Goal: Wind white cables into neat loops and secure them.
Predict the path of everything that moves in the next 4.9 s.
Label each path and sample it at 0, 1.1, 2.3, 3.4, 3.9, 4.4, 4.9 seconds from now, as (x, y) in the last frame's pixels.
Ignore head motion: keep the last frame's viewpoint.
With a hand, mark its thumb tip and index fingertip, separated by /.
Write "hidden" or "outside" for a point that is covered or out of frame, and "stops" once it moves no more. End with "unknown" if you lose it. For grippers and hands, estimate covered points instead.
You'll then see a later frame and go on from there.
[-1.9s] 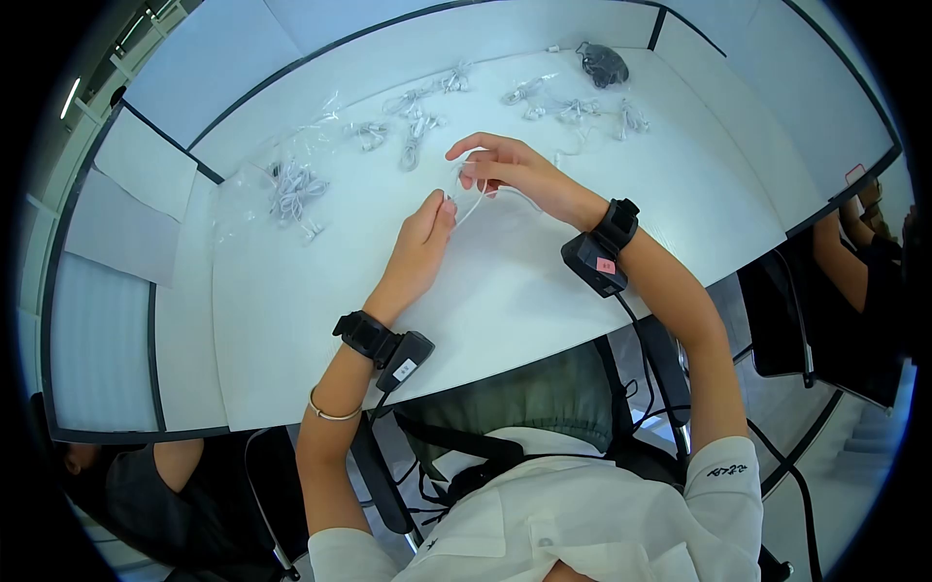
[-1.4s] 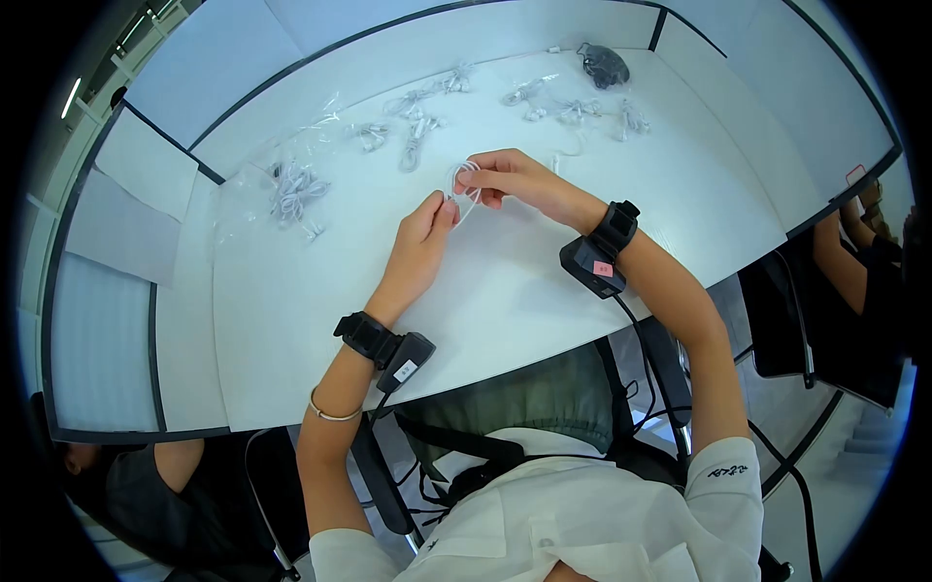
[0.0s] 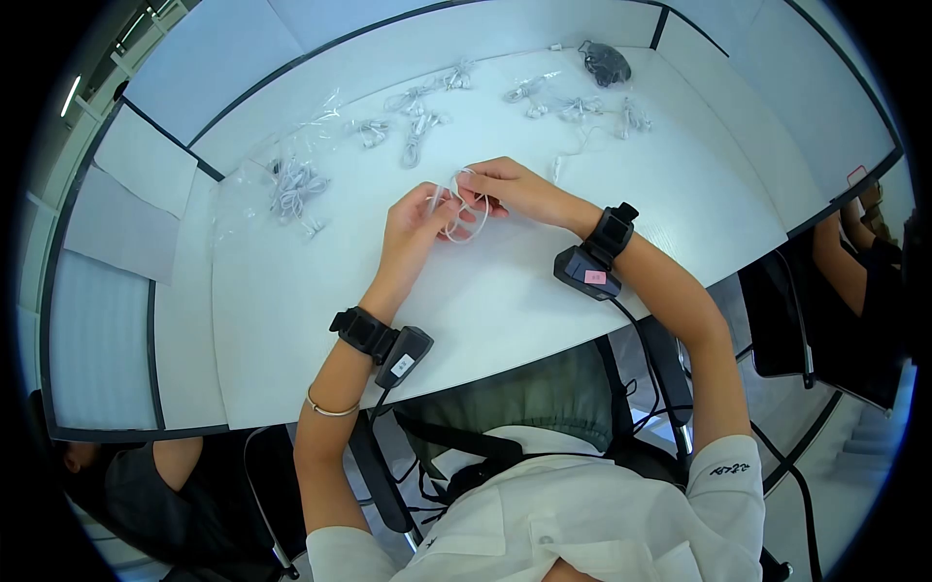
thin white cable: (460, 210) (471, 202) (440, 183) (446, 194) (445, 188) (453, 194) (456, 175)
left hand: (451, 199)/(456, 202) (449, 194)/(465, 227) (414, 179)/(424, 208) (438, 186)/(444, 218) (444, 186)/(447, 214) (438, 191)/(447, 205) (432, 189)/(453, 197)
right hand: (460, 178)/(478, 208) (467, 157)/(490, 188) (469, 165)/(464, 185) (458, 188)/(470, 217) (462, 172)/(474, 201) (463, 186)/(455, 193) (477, 161)/(463, 164)

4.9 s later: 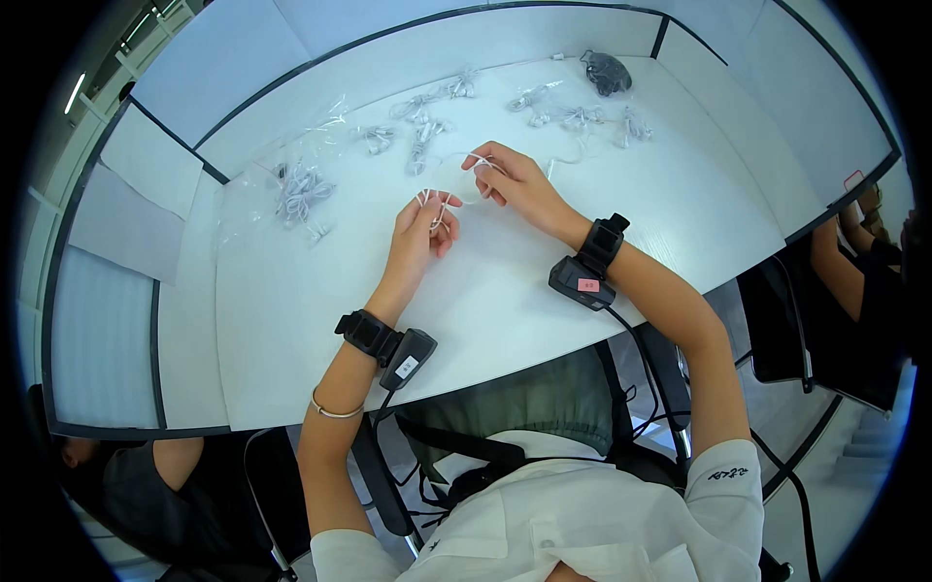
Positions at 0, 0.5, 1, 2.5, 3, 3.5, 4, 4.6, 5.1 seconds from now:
thin white cable: (460, 182) (453, 164) (452, 174) (450, 183) (503, 171) stops
left hand: (437, 195)/(457, 204) (433, 195)/(452, 188) (424, 191)/(446, 188) (417, 184)/(434, 194) (413, 187)/(433, 198) (376, 183)/(405, 188) (415, 183)/(437, 208) (432, 192)/(451, 210) (464, 210)/(478, 234)
right hand: (481, 168)/(467, 171) (490, 160)/(483, 154) (474, 188)/(444, 141) (475, 184)/(476, 180) (526, 134)/(529, 146) (526, 147)/(528, 155) (510, 157)/(511, 163) (515, 139)/(517, 160) (514, 134)/(512, 159)

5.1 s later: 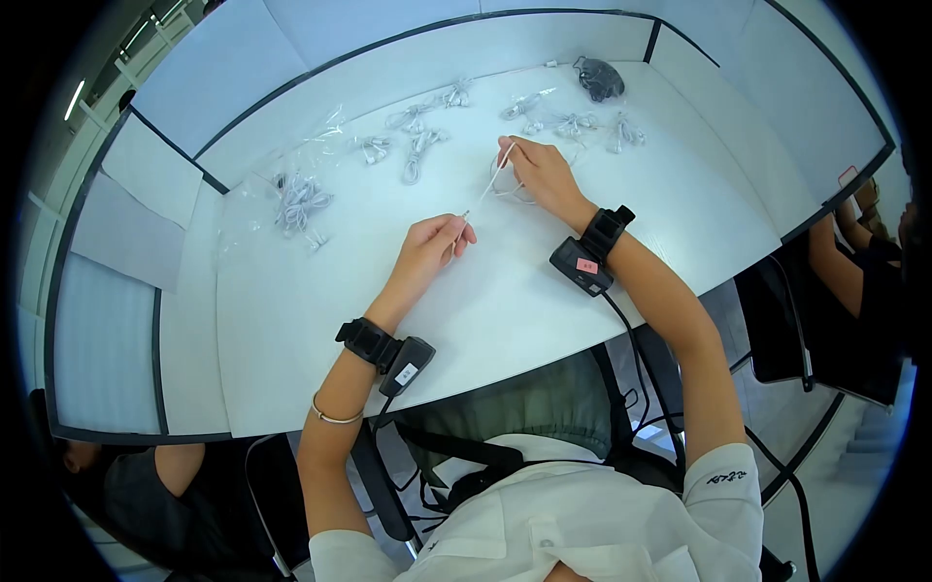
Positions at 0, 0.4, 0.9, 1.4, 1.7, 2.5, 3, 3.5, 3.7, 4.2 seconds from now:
thin white cable: (495, 178) (495, 176) (486, 175) (469, 165) (446, 163) (443, 200) (447, 213) (455, 214) stops
left hand: (459, 218)/(473, 242) (449, 211)/(452, 236) (440, 204)/(441, 232) (426, 201)/(432, 229) (424, 198)/(432, 224) (427, 198)/(436, 216) (435, 204)/(449, 219) (440, 202)/(458, 237) stops
right hand: (507, 142)/(506, 167) (502, 145)/(501, 169) (499, 169)/(487, 153) (487, 165)/(486, 138) (475, 174)/(455, 145) (446, 205)/(434, 191) (445, 209)/(434, 198) (456, 210)/(441, 204) (457, 208)/(446, 203) (461, 197)/(459, 195)

